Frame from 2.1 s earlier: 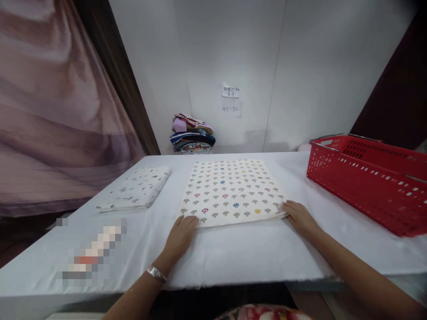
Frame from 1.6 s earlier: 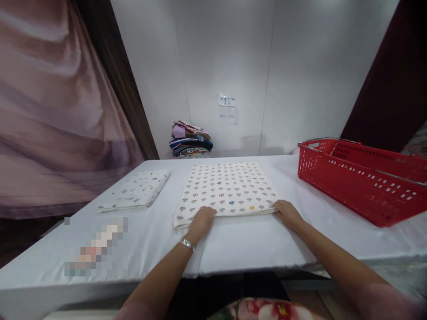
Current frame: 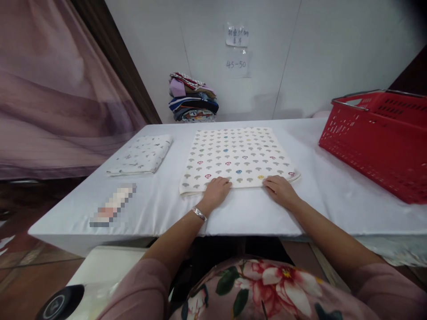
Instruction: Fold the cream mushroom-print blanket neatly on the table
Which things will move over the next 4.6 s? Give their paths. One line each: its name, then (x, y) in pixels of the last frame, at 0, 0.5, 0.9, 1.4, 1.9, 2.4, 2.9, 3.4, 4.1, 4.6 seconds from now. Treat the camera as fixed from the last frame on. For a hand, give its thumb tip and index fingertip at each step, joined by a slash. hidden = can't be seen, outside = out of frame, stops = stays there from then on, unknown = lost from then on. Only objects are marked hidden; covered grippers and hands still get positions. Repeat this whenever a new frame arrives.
left hand: (230, 188)/(231, 187) (232, 189)/(234, 184) (228, 186)/(233, 183) (226, 183)/(231, 183) (227, 185)/(231, 184) (226, 175)/(230, 169) (229, 185)/(229, 186) (230, 184)/(230, 186) (228, 186)/(229, 188) (228, 184)/(231, 185)
right hand: (266, 187)/(261, 186) (267, 182)/(261, 181) (267, 180)/(262, 181) (266, 182)/(262, 181) (265, 182)/(260, 184) (268, 170)/(260, 168) (265, 184)/(261, 186) (264, 182)/(260, 184) (266, 184)/(260, 183) (267, 185)/(260, 184)

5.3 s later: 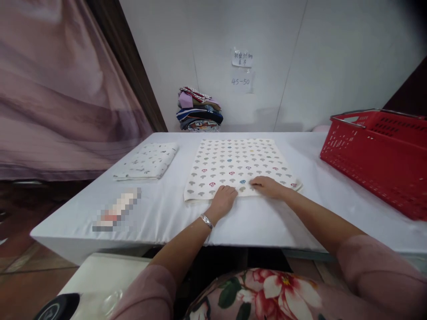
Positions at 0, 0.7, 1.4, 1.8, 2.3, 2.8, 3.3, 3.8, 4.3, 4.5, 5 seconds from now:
left hand: (233, 196)/(237, 197) (233, 196)/(236, 197) (231, 196)/(236, 198) (233, 196)/(237, 197) (232, 195)/(234, 195) (192, 200)/(197, 197) (188, 203)/(189, 200) (186, 202)/(191, 197) (213, 203)/(213, 205) (223, 199)/(222, 203) (223, 197)/(223, 199)
right hand: (255, 185)/(250, 185) (243, 179)/(240, 171) (270, 171)/(270, 164) (254, 187)/(249, 178) (240, 195)/(235, 195) stops

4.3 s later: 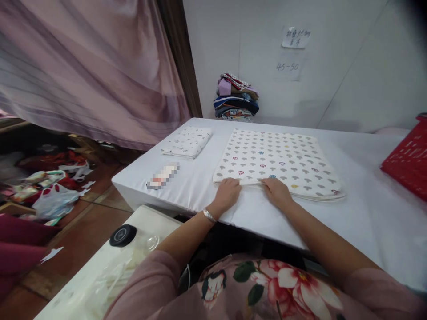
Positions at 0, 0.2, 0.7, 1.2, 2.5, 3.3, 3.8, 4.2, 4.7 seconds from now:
left hand: (238, 188)/(238, 190) (249, 187)/(246, 190) (249, 184)/(249, 186) (247, 184)/(246, 186) (244, 181)/(245, 182) (241, 186)/(243, 184) (240, 184)/(241, 185) (240, 181)/(240, 184) (239, 184)/(240, 185)
right hand: (265, 185)/(260, 182) (265, 185)/(261, 182) (264, 187)/(260, 184) (263, 185)/(260, 184) (264, 186)/(259, 183) (263, 186)/(259, 183) (263, 187)/(259, 186) (256, 186)/(252, 180) (254, 184)/(249, 181)

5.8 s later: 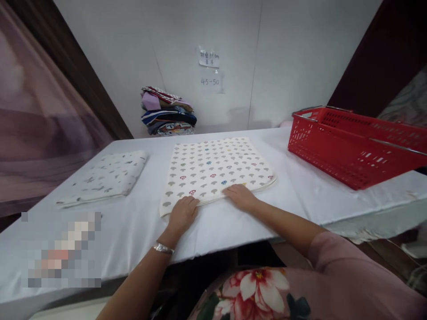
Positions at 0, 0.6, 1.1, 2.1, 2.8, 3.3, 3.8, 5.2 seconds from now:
cream mushroom-print blanket: (215, 167) (214, 168) (227, 167) (223, 169) (215, 169) stops
left hand: (196, 206)/(199, 204) (196, 206)/(200, 203) (202, 209)/(203, 209) (166, 217)/(174, 215) (186, 202)/(185, 191) (189, 206)/(188, 190) (189, 206)/(188, 194) unknown
right hand: (230, 196)/(223, 193) (276, 176)/(278, 175) (278, 180)/(282, 173) (215, 216)/(205, 208) (202, 191)/(197, 183) (203, 161)/(204, 157) (196, 152)/(199, 148) (227, 146)/(231, 144)

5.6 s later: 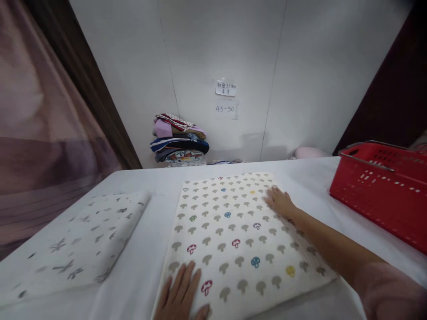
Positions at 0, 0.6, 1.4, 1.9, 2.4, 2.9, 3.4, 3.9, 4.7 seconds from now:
cream mushroom-print blanket: (236, 229) (236, 229) (245, 234) (241, 233) stops
right hand: (266, 198)/(267, 190) (334, 235)/(324, 224) (353, 271)/(348, 264) (340, 265)/(344, 272) (346, 266)/(351, 275) (348, 265)/(352, 276) (347, 264)/(348, 273) (350, 265)/(351, 276) (355, 266)/(354, 269)

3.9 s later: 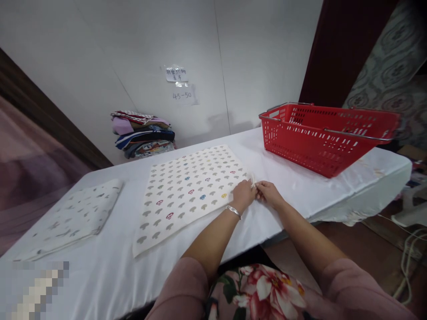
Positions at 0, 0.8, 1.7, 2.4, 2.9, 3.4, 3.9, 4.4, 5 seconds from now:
cream mushroom-print blanket: (193, 185) (192, 184) (194, 187) (204, 183) (203, 183) (199, 183) (199, 204) (201, 194) (205, 191)
left hand: (254, 187)/(253, 188) (248, 184)/(249, 186) (257, 191)/(257, 188) (207, 214)/(212, 206) (143, 251)/(153, 235) (131, 256)/(140, 244) (119, 294)/(130, 281) (123, 204)/(129, 207) (150, 183)/(151, 185)
right hand: (255, 185)/(256, 190) (257, 184)/(257, 186) (255, 183)/(257, 182) (256, 189)/(256, 181) (259, 193)/(253, 188) (262, 193)/(258, 190) (280, 216)/(269, 213) (244, 170)/(247, 171) (231, 161)/(230, 162)

